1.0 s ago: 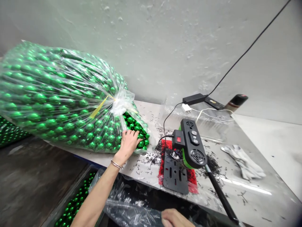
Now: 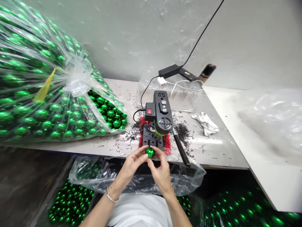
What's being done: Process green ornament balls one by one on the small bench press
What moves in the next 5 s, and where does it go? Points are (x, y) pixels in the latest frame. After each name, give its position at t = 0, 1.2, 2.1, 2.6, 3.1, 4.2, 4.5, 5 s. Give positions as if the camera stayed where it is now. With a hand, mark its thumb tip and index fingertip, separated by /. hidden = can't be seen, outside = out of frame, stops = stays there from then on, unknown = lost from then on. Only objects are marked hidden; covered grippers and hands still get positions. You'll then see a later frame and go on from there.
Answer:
black press lever handle: (181, 149) (181, 150) (170, 158) (169, 158) (178, 155) (180, 154) (181, 154) (173, 157)
shiny green ornament ball: (150, 153) (152, 141) (154, 142) (155, 141) (149, 169) hidden hidden hidden
shiny green ornament ball: hidden hidden hidden hidden hidden (145, 137) (152, 141) (154, 140)
left hand: (147, 154)/(148, 146) (154, 144)/(152, 137) (157, 145)/(154, 137) (157, 145)/(154, 137) (155, 175)/(153, 157) (146, 138)/(146, 133) (154, 144)/(153, 138) (156, 144)/(155, 138)
right hand: (149, 157)/(152, 147) (178, 159)/(176, 151) (168, 155)/(163, 157) (168, 153)/(164, 158) (174, 143)/(171, 155) (174, 143)/(171, 155) (175, 143)/(171, 155) (169, 152)/(165, 157)

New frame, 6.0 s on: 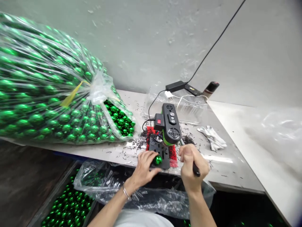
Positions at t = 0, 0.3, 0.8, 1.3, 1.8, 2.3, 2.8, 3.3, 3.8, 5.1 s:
black press lever handle: (191, 161) (187, 165) (187, 166) (187, 166) (186, 167) (179, 169) (179, 169) (187, 166) (186, 167) (189, 166)
shiny green ornament ball: (158, 160) (155, 167) (155, 167) hidden hidden hidden hidden hidden hidden hidden
shiny green ornament ball: hidden hidden (123, 122) (155, 150) (160, 150) (161, 148) (161, 150) (146, 188) hidden hidden
shiny green ornament ball: hidden hidden hidden hidden hidden hidden hidden hidden (129, 120) (159, 151)
left hand: (161, 169)/(157, 153) (133, 132)/(135, 126) (128, 125)/(125, 119) (155, 153)/(154, 146) (161, 154)/(160, 147) (162, 155)/(161, 148) (162, 154)/(161, 147) (145, 154)/(144, 142) (132, 121)/(130, 117) (160, 154)/(159, 147)
right hand: (185, 150)/(180, 162) (182, 155)/(179, 167) (182, 155)/(178, 166) (181, 155)/(177, 166) (181, 156)/(176, 165) (177, 165)/(170, 168) (178, 162)/(172, 168) (181, 155)/(178, 166) (180, 156)/(177, 166) (183, 154)/(178, 164)

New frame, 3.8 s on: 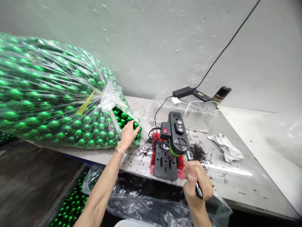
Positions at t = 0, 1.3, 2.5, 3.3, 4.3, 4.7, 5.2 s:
black press lever handle: (196, 181) (199, 180) (202, 179) (197, 181) (202, 177) (200, 179) (187, 182)
shiny green ornament ball: (136, 126) (166, 160) (166, 161) hidden hidden hidden hidden
left hand: (139, 127)/(137, 123) (167, 163)/(166, 156) (167, 166)/(166, 157) (138, 132)/(136, 131) (164, 159)/(162, 152) (167, 163)/(166, 155) (168, 164)/(166, 156)
right hand: (189, 168)/(186, 179) (192, 167)/(187, 178) (193, 167)/(187, 176) (190, 168)/(186, 179) (194, 161)/(190, 176) (191, 166)/(187, 176) (185, 178)/(178, 179)

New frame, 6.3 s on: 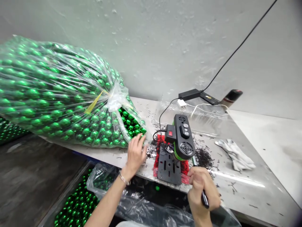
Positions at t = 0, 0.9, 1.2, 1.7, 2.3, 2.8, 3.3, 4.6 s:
black press lever handle: (201, 189) (202, 188) (203, 188) (202, 189) (198, 190) (187, 186) (210, 184) (204, 188)
shiny green ornament ball: hidden (156, 158) (164, 160) (170, 163) (171, 163) (171, 163) (167, 175) hidden
left hand: (147, 146)/(147, 138) (156, 154)/(157, 152) (165, 160)/(165, 154) (171, 166)/(171, 159) (173, 167)/(171, 159) (174, 168)/(171, 159) (172, 186)/(168, 164) (155, 163)/(152, 156)
right hand: (195, 174)/(191, 187) (196, 174)/(190, 183) (195, 173)/(189, 183) (194, 175)/(189, 186) (192, 180)/(185, 185) (187, 183)/(180, 184) (201, 167)/(197, 182) (197, 172)/(191, 183)

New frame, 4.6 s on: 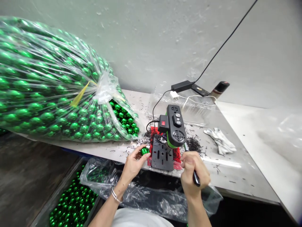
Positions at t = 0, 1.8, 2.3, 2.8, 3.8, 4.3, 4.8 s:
black press lever handle: (193, 170) (196, 165) stops
shiny green ornament ball: hidden hidden (136, 125) (147, 142) (155, 166) (152, 163) (149, 155)
left hand: (149, 153)/(146, 147) (139, 132)/(140, 128) (138, 125)/(139, 123) (146, 141)/(147, 137) (154, 172)/(154, 160) (152, 167)/(151, 158) (147, 153)/(149, 156)

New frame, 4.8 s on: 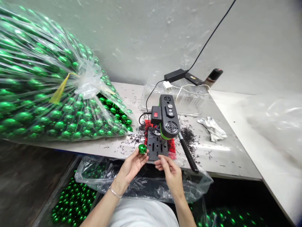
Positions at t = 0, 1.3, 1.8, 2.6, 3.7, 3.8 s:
black press lever handle: (188, 154) (178, 163) (177, 163) (188, 161) (192, 155) (193, 156)
shiny green ornament ball: (142, 149) (159, 144) (159, 144) (146, 177) hidden hidden
left hand: (141, 147)/(143, 149) (159, 148)/(158, 140) (160, 148)/(158, 141) (146, 150)/(144, 138) (148, 140)/(149, 136) (154, 143)/(153, 137)
right hand: (162, 158)/(158, 156) (174, 162)/(169, 162) (175, 160)/(168, 162) (181, 150)/(177, 161) (187, 142)/(180, 155) (186, 143)/(180, 155)

